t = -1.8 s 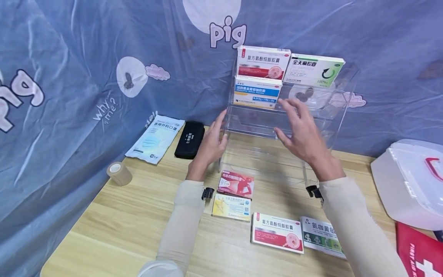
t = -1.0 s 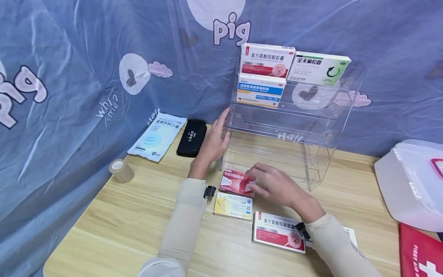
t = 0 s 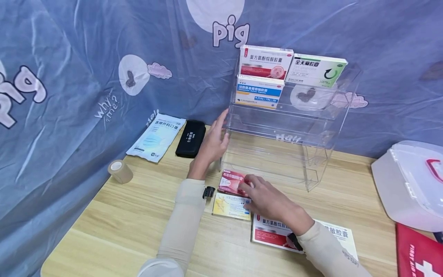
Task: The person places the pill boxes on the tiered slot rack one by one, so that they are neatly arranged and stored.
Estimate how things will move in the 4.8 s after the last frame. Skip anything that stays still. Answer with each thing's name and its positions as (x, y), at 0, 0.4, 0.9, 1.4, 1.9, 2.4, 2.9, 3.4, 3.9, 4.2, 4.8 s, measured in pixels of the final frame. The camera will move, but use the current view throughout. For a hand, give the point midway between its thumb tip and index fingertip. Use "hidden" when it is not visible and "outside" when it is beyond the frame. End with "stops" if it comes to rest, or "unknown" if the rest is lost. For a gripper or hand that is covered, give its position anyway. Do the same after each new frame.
small red pill box: (234, 183) (235, 183) (236, 186) (237, 188) (238, 189) (260, 164) (295, 125) (317, 93) (307, 97) (305, 98) (299, 98)
right hand: (245, 200) (251, 189) (251, 194) (253, 194) (256, 188) (279, 161) (320, 125) (347, 91) (333, 89) (333, 88) (327, 90)

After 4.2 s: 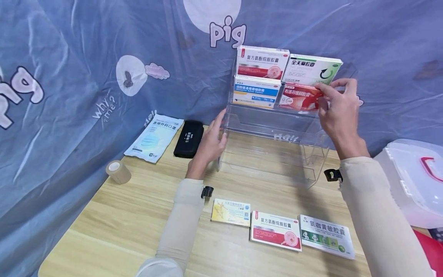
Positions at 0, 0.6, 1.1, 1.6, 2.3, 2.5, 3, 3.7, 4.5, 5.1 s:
right hand: (328, 87) (323, 90) (323, 92) (323, 96) (321, 121) (310, 132) (284, 158) (245, 206) (246, 221) (246, 219)

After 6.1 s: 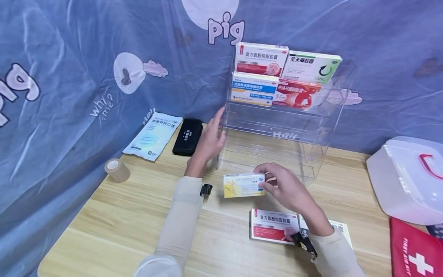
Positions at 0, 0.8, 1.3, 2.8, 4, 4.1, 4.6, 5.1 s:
yellow and white pill box: (244, 185) (256, 163) (280, 127) (245, 117) stops
right hand: (262, 181) (277, 161) (304, 128) (270, 113) (283, 147) (282, 158) (286, 207) (290, 224)

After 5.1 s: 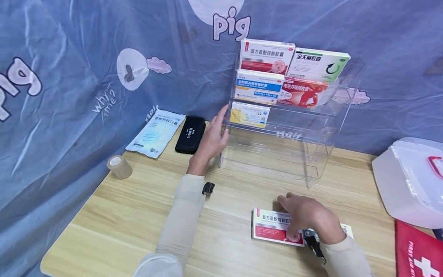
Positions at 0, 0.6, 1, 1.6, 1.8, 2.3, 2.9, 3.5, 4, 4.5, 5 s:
white and red pill box: (278, 227) (277, 228) (269, 219) (267, 218) (268, 215) (258, 205) (269, 179) (303, 136) (312, 119) (308, 123) (308, 112)
right hand: (293, 224) (291, 227) (281, 221) (282, 223) (282, 218) (276, 198) (291, 174) (335, 141) (344, 119) (340, 118) (339, 108)

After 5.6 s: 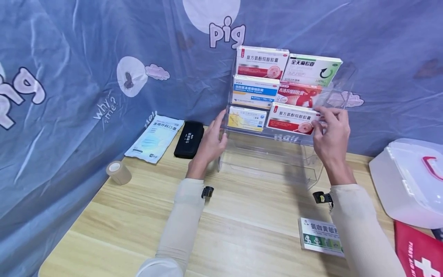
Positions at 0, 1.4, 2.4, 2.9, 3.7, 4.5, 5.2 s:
white and green pill box: (324, 237) (324, 237) (324, 237) (324, 237) (325, 237) (315, 234) (293, 227)
right hand: (323, 112) (316, 121) (327, 192) (326, 227) (348, 236) (332, 233) (317, 220)

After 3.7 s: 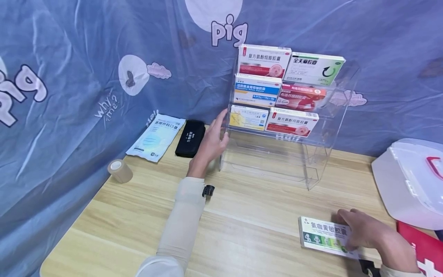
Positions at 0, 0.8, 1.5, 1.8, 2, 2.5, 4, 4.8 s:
white and green pill box: (327, 237) (318, 233) (299, 224) (295, 202) (298, 177) (286, 139) (248, 141) hidden
right hand: (350, 236) (334, 233) (319, 220) (321, 198) (326, 178) (314, 143) (273, 137) unknown

